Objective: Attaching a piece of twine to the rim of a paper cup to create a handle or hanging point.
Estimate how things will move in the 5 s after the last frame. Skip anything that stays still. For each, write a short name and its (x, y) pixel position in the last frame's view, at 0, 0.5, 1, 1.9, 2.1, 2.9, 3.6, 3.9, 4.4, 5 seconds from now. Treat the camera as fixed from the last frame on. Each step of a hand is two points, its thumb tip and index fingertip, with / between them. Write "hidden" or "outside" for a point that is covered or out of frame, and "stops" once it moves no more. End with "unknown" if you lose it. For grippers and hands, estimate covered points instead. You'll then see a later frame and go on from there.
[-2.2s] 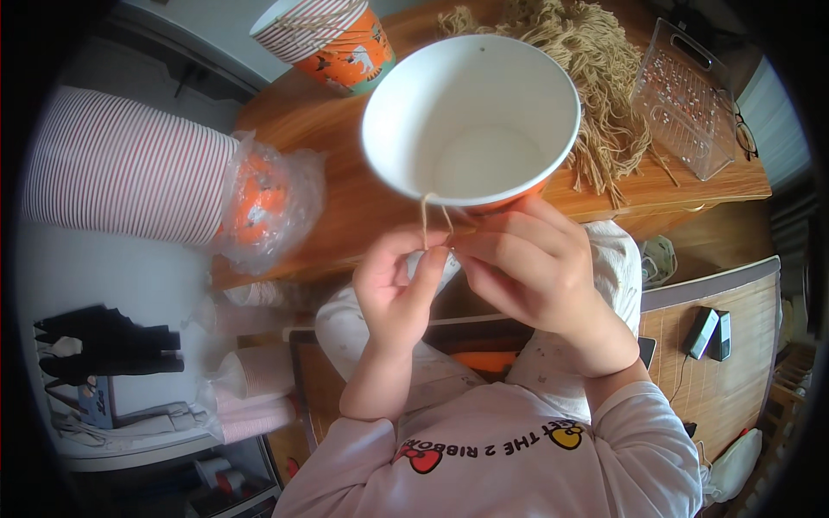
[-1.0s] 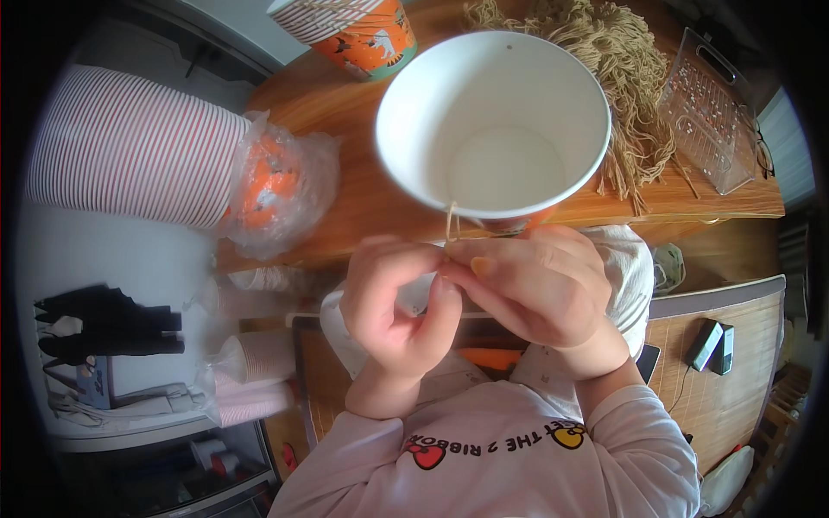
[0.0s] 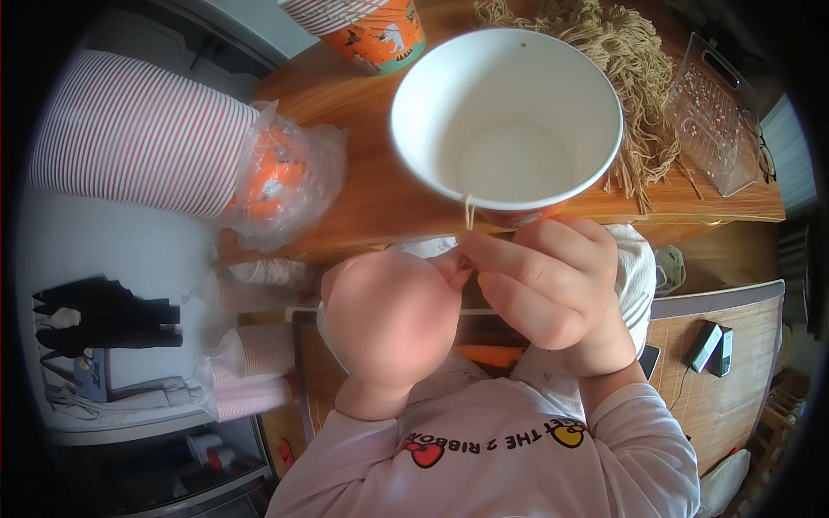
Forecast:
orange paper cup with white inside: (506, 124) (506, 124) (505, 123) (506, 123) (505, 122) (497, 116) (435, 106) (445, 102) (475, 111) (475, 113)
piece of twine: (469, 220) (467, 218) (461, 212) (475, 226) (484, 228) (478, 211) (480, 204) (471, 199) (462, 211) (465, 224)
left hand: (445, 266)/(449, 260) (435, 262)/(441, 250) (457, 255)/(449, 246) (458, 233)/(461, 217) (475, 238)/(475, 218) (477, 234)/(472, 224) (481, 225)/(475, 219) (469, 218)/(471, 212) (447, 220)/(462, 213) (457, 241)/(472, 234)
right hand: (486, 268)/(482, 275) (509, 287)/(534, 284) (480, 252)/(520, 262) (501, 247)/(546, 242) (501, 241)/(541, 234) (499, 235)/(526, 225) (499, 238)/(520, 225) (501, 238)/(519, 226) (501, 262)/(504, 238) (502, 280)/(507, 273)

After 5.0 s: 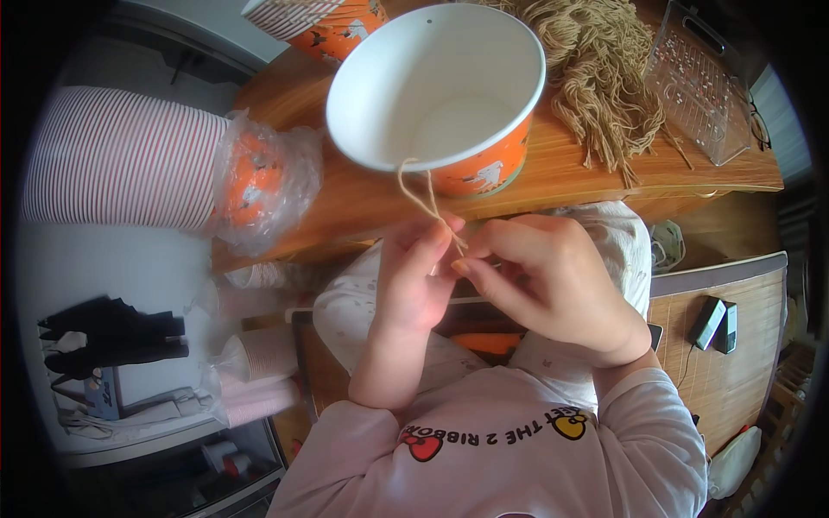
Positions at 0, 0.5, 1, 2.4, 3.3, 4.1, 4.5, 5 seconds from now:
orange paper cup with white inside: (439, 98) (439, 98) (444, 118) (474, 109) (438, 116) stops
piece of twine: (434, 212) (446, 256) (455, 298) (495, 156) (530, 180) (540, 150) (542, 149) (537, 132)
left hand: (428, 231)/(444, 222) (412, 183)/(434, 188) (488, 208)/(327, 183) (529, 301)/(546, 326) (351, 251)/(384, 272) (470, 296)/(463, 276) (401, 231)/(416, 245) (400, 213)/(418, 220)
right hand: (475, 267)/(481, 260) (476, 341)/(491, 330) (488, 394)/(480, 391) (516, 285)/(527, 274) (566, 238)/(588, 231) (471, 301)/(500, 249) (477, 296)/(504, 247) (436, 299)/(449, 212)

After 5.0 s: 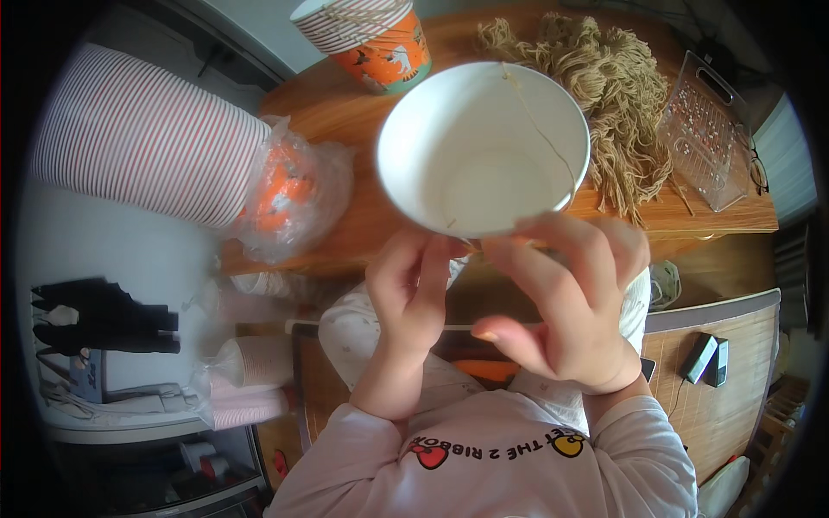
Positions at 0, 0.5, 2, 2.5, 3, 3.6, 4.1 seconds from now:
orange paper cup with white inside: (483, 153) (481, 149) (463, 146) (457, 155) (462, 150) stops
piece of twine: (570, 181) (538, 128) (551, 163) (545, 170) (553, 167) stops
left hand: (436, 239)/(451, 247) (449, 252)/(448, 251) (454, 257)/(448, 247) (465, 260)/(458, 248) (453, 267)/(447, 237) stops
right hand: (482, 318)/(499, 244) (435, 275)/(465, 236) (488, 266)/(497, 239) (489, 283)/(492, 269) (485, 278)/(488, 261) (474, 285)/(476, 265) (473, 281)/(478, 262)

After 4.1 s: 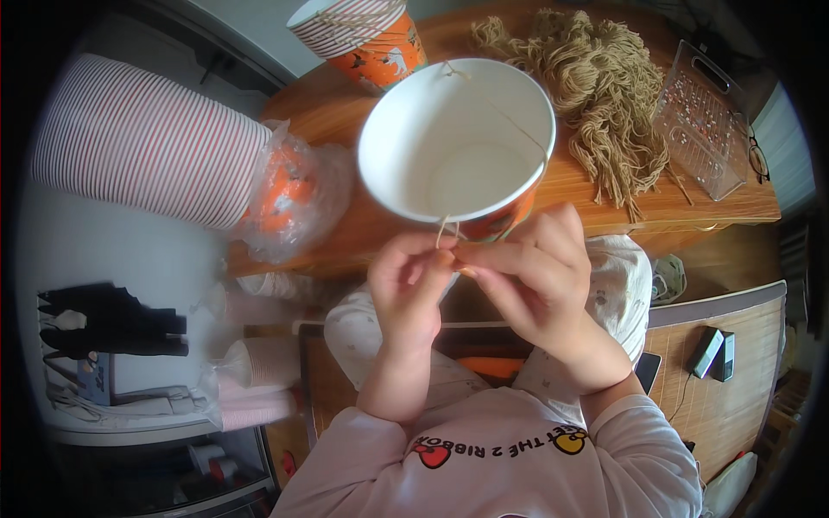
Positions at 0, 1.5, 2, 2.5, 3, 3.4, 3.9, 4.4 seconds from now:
left hand: (441, 260)/(441, 240) (437, 263)/(429, 255) (436, 261)/(427, 249) (433, 261)/(430, 256) (454, 262)/(448, 255) (452, 262)/(459, 251) (460, 258)/(462, 245) (454, 249)/(456, 242)
right hand: (467, 274)/(470, 254) (457, 265)/(440, 242) (463, 261)/(478, 264) (462, 265)/(485, 271) (481, 263)/(503, 258) (492, 263)/(534, 240) (495, 256)/(518, 239) (490, 265)/(501, 253)

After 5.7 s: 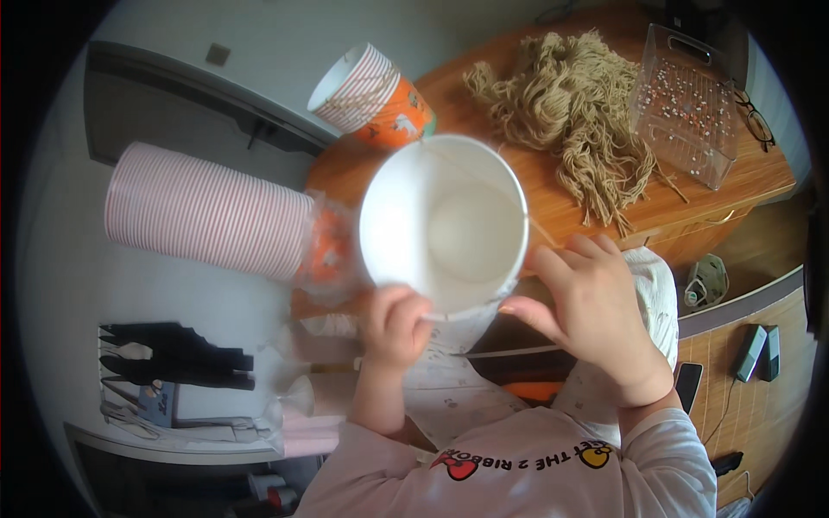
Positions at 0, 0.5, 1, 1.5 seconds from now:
orange paper cup with white inside: (444, 227) (383, 247) (323, 30) (332, 76)
piece of twine: (528, 218) (460, 209) (400, 38) (363, 99)
left hand: (425, 307)/(425, 301) (335, 310)/(339, 316) (287, 84)/(289, 74) (289, 70)/(281, 76)
right hand: (507, 307)/(533, 258) (499, 259)/(486, 215) (508, 240)/(513, 199) (545, 200)/(557, 158)

